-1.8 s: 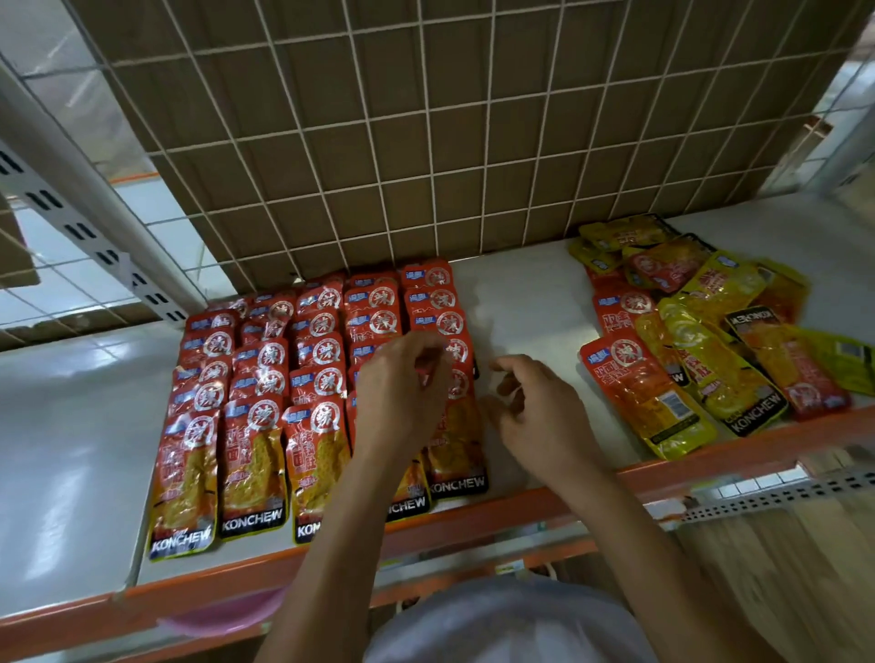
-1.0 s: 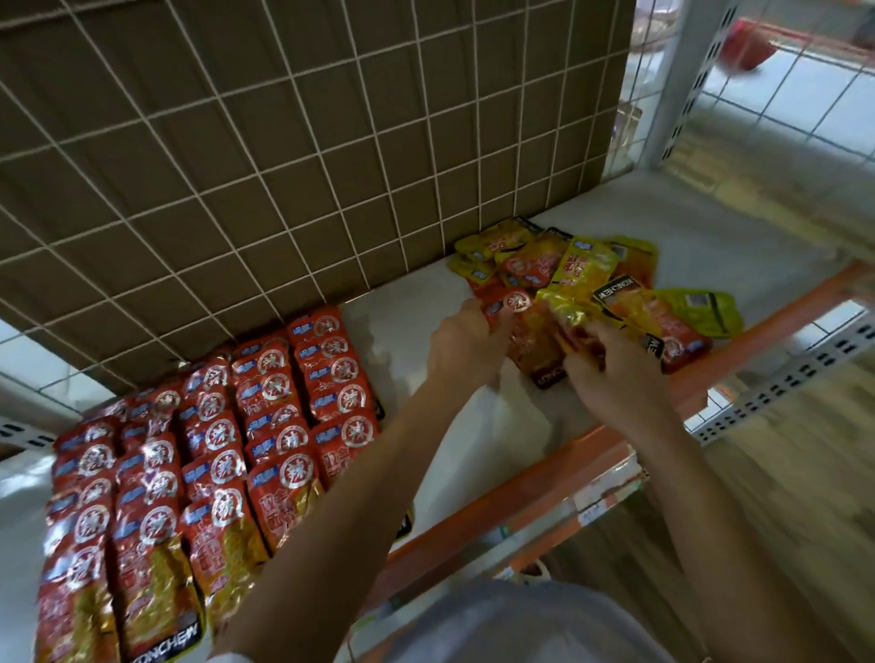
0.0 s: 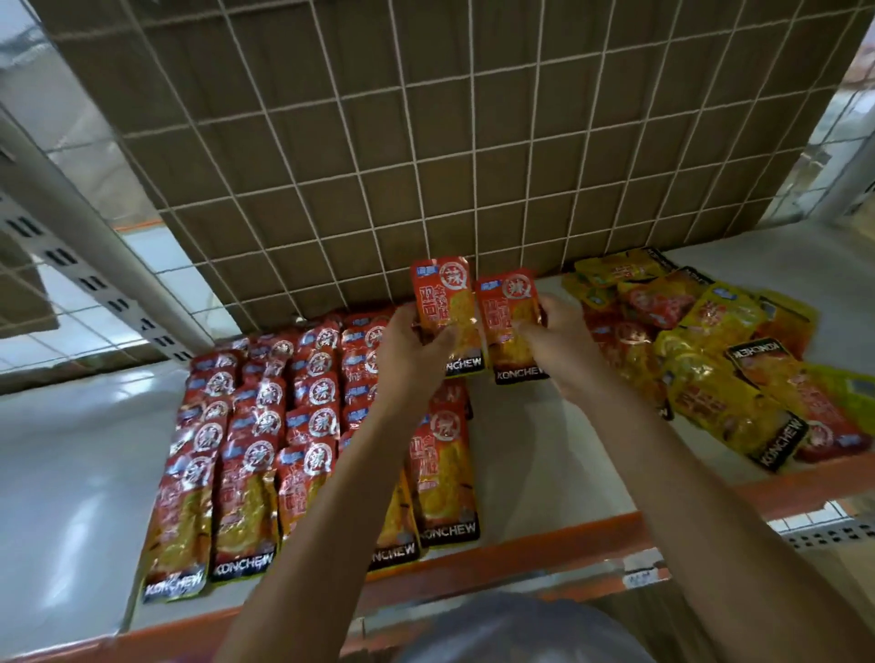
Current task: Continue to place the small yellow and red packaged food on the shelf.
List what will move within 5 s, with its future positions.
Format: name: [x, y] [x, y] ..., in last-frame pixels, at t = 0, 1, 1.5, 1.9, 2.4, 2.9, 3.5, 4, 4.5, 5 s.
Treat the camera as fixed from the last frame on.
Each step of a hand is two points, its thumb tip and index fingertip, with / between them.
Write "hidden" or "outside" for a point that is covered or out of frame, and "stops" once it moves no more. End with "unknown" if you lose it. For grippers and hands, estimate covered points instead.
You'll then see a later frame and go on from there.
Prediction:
red snack packet: [450, 316] [434, 305] [473, 326] [471, 323] [470, 318] [473, 311] stops
red snack packet: [514, 325] [449, 342] [475, 343] [473, 334] [473, 332] hidden hidden hidden hidden hidden
red snack packet: [630, 358] [630, 358] [630, 358] [630, 358] [630, 358] [630, 358] [623, 367] [622, 366] [578, 348] [436, 369]
red snack packet: [663, 297] [663, 297] [663, 297] [663, 297] [663, 297] [663, 297] [653, 301] [648, 295] [672, 257] [502, 346]
left hand: [456, 324]/[441, 313] [435, 309]/[440, 318] [438, 339]/[427, 310] [443, 339]/[434, 309] [464, 338]/[454, 315] [491, 342]/[490, 308] [656, 369]/[586, 337] [645, 367]/[586, 333] [580, 339]/[572, 350] [426, 343]/[422, 346]
right hand: [509, 316]/[505, 301] [440, 295]/[451, 267] [485, 315]/[491, 272] [472, 325]/[481, 295] [475, 326]/[484, 296] [547, 319]/[543, 296] [646, 324]/[634, 278] [657, 313]/[662, 264] [672, 258]/[683, 249] [500, 330]/[519, 298]

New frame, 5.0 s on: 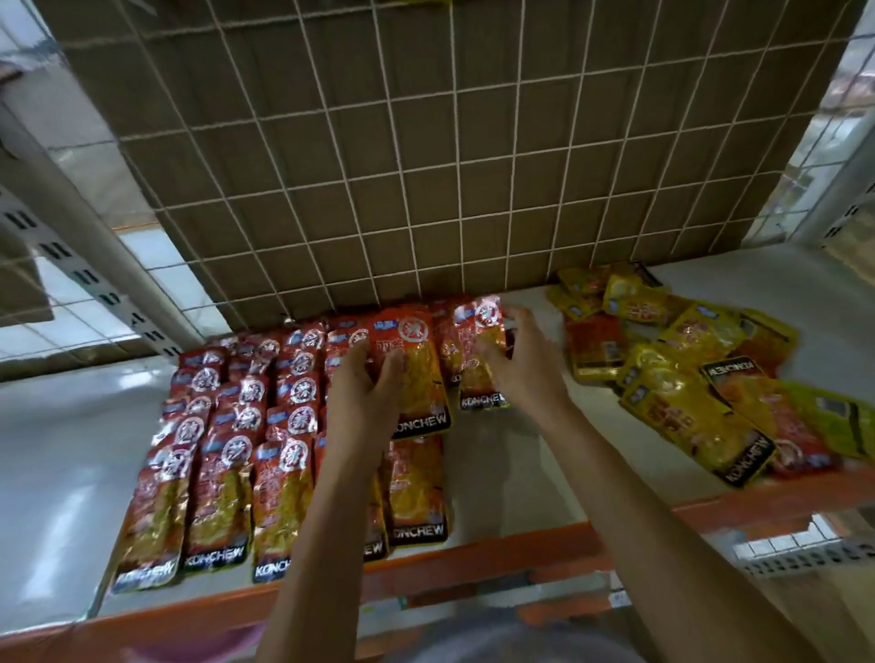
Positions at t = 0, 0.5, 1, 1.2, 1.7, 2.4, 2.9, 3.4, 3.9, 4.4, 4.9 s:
red snack packet: [412, 372] [401, 382] [443, 378] [475, 379] [460, 386] [472, 392] stops
red snack packet: [480, 353] [461, 363] [458, 340] [457, 331] stops
yellow snack packet: [697, 422] [697, 422] [697, 422] [697, 422] [697, 422] [664, 385] [688, 356] [542, 407] [176, 565] outside outside
yellow snack packet: [649, 369] [649, 369] [649, 369] [649, 369] [649, 369] [628, 368] [632, 354] [496, 370] [108, 554] outside outside
left hand: [401, 345]/[399, 349] [386, 353]/[381, 371] [414, 351]/[421, 377] [417, 360]/[423, 358] [430, 360]/[437, 352] [620, 385]/[611, 351] [644, 358]/[634, 350] [498, 400]/[510, 405] [75, 591]/[93, 572] outside outside
right hand: [478, 337]/[498, 307] [467, 342]/[486, 322] [451, 342]/[458, 318] [485, 347]/[492, 321] [466, 373]/[481, 331] [643, 418]/[685, 349] [652, 373]/[691, 342] [529, 386]/[557, 361] [187, 546]/[215, 489] outside outside

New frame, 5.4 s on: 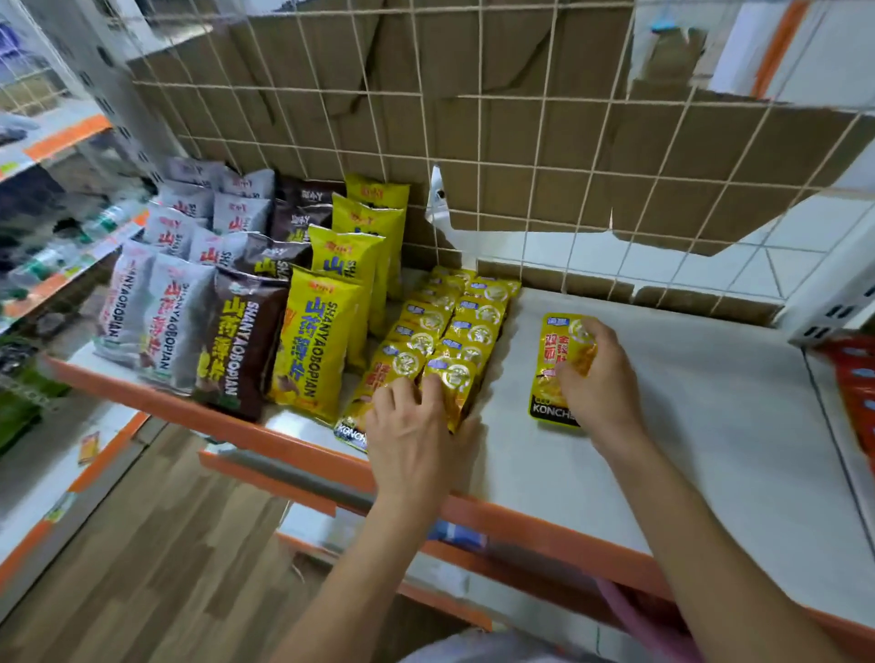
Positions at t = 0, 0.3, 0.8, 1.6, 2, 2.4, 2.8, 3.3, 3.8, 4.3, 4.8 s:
yellow snack packet: [562, 368] [541, 328] [533, 315] [533, 317] [533, 317] hidden hidden hidden hidden hidden hidden
yellow snack packet: [448, 396] [448, 392] [448, 392] [426, 415] [426, 415] hidden hidden hidden hidden hidden hidden
left hand: [469, 428]/[427, 402] [474, 416]/[433, 388] [460, 393]/[432, 391] [586, 381]/[588, 371] outside outside outside outside outside outside outside
right hand: [559, 367]/[577, 323] [534, 328]/[558, 294] [520, 310]/[549, 300] [712, 418]/[731, 393] outside unknown

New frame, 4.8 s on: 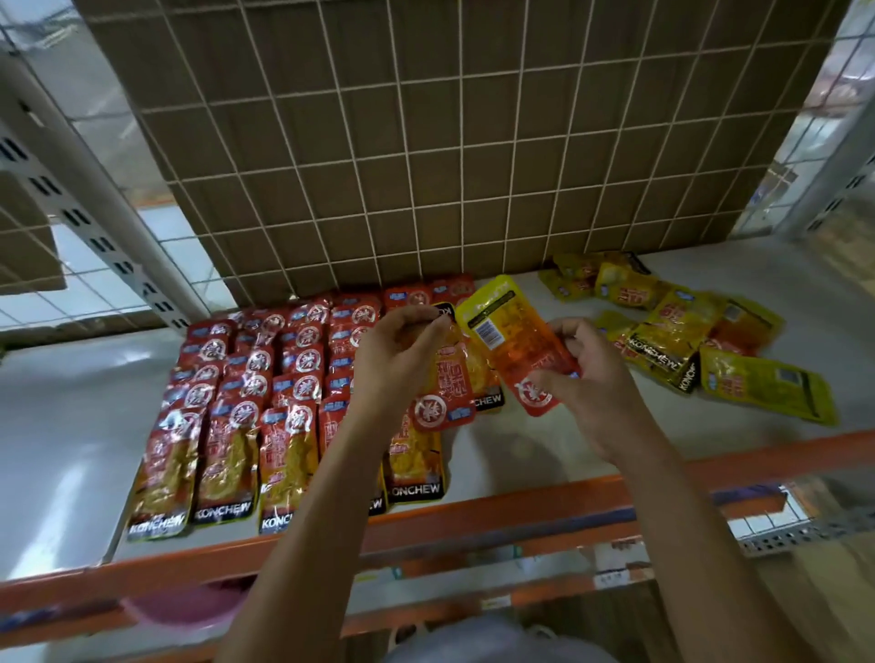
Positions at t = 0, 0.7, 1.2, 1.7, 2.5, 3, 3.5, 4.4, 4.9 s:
red snack packet: [517, 344] [488, 351] [509, 376] [479, 392] [472, 368] [468, 353] stops
red snack packet: [440, 375] [433, 417] [399, 373] [400, 387] [465, 407] [470, 416] [482, 347] [471, 425] [493, 423]
left hand: [446, 316]/[445, 312] [468, 368]/[466, 344] [397, 329]/[400, 311] [402, 341]/[377, 307] [445, 359]/[445, 337] [437, 363]/[435, 344] [449, 330]/[456, 340] [439, 352]/[443, 338] [534, 353]/[541, 333]
right hand: [525, 377]/[534, 331] [503, 341]/[503, 286] [509, 333]/[519, 322] [477, 354]/[489, 346] [479, 368]/[488, 335] [485, 374]/[492, 349] [517, 362]/[550, 315] [481, 405]/[490, 361] [621, 377]/[627, 359]

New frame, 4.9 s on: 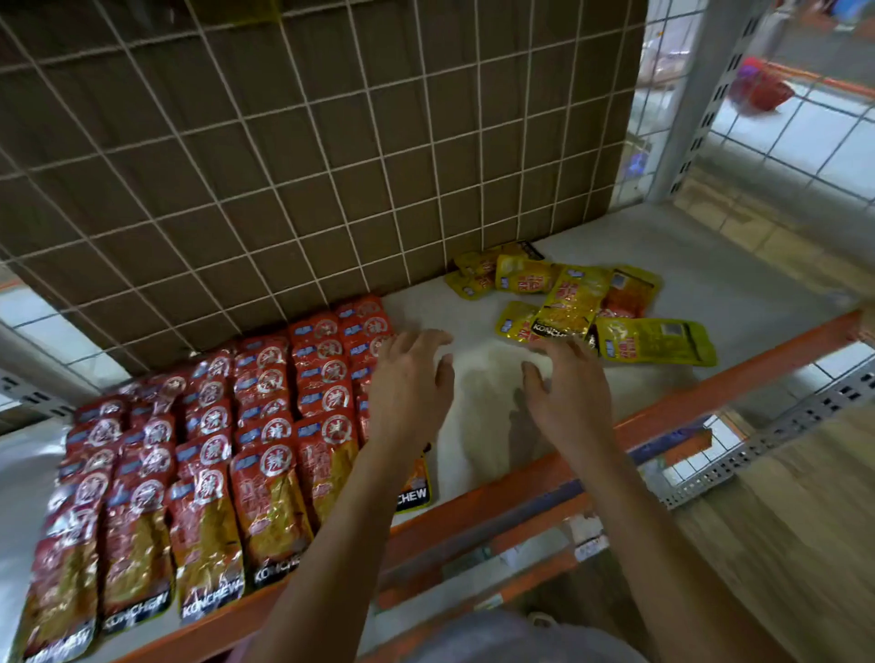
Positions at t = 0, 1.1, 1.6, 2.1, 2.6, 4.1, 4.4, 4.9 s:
red snack packet: [629, 294] [615, 293] [608, 276] [533, 343] [425, 402] [379, 455] stops
yellow snack packet: [654, 342] [654, 342] [654, 342] [654, 342] [654, 342] [658, 351] [632, 355] [634, 318]
yellow snack packet: [571, 302] [574, 306] [553, 318] [548, 329] [543, 342] [549, 335] [568, 327] [536, 334]
left hand: [442, 359]/[446, 338] [591, 323]/[557, 291] [553, 345]/[524, 296] [523, 343]/[522, 340] [393, 398]/[396, 399] [532, 347]/[513, 316] [576, 354]/[533, 315] [520, 342]/[524, 314]
right hand: [528, 364]/[531, 346] [621, 304]/[614, 284] [611, 286]/[614, 272] [556, 352]/[522, 324] [419, 384]/[425, 364] [599, 368]/[596, 335] [652, 384]/[631, 324] [647, 333]/[645, 338]

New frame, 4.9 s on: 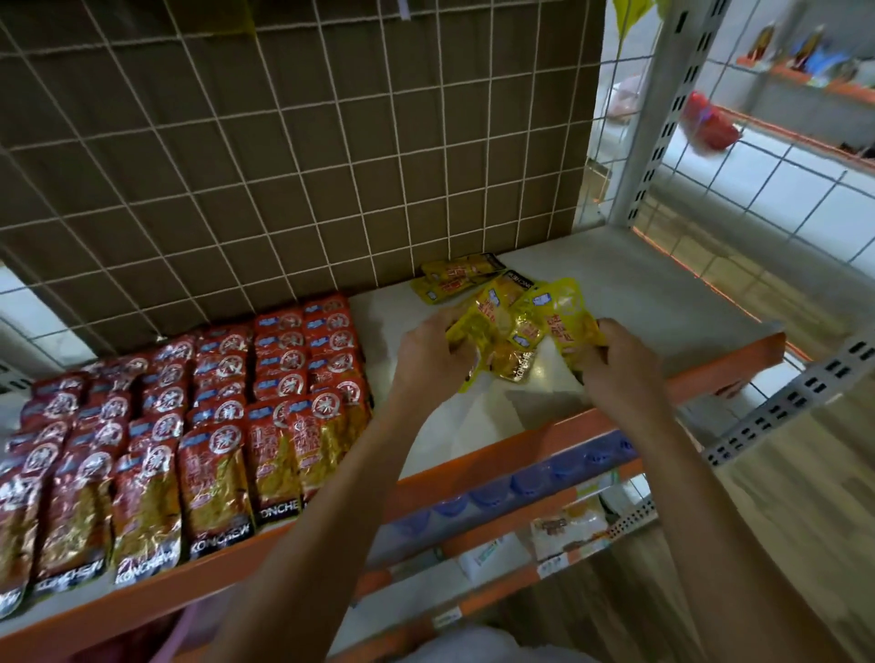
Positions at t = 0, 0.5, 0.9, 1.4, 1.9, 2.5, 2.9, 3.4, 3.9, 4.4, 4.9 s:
yellow snack packet: [569, 324] [250, 459] outside outside outside outside outside outside outside outside outside
yellow snack packet: [473, 332] [173, 447] outside outside outside outside outside outside stops
left hand: [463, 341]/[470, 316] [192, 458]/[177, 438] outside outside outside outside outside outside outside outside outside
right hand: [580, 339]/[579, 344] [312, 436]/[291, 434] [11, 573]/outside outside outside outside outside outside outside outside outside

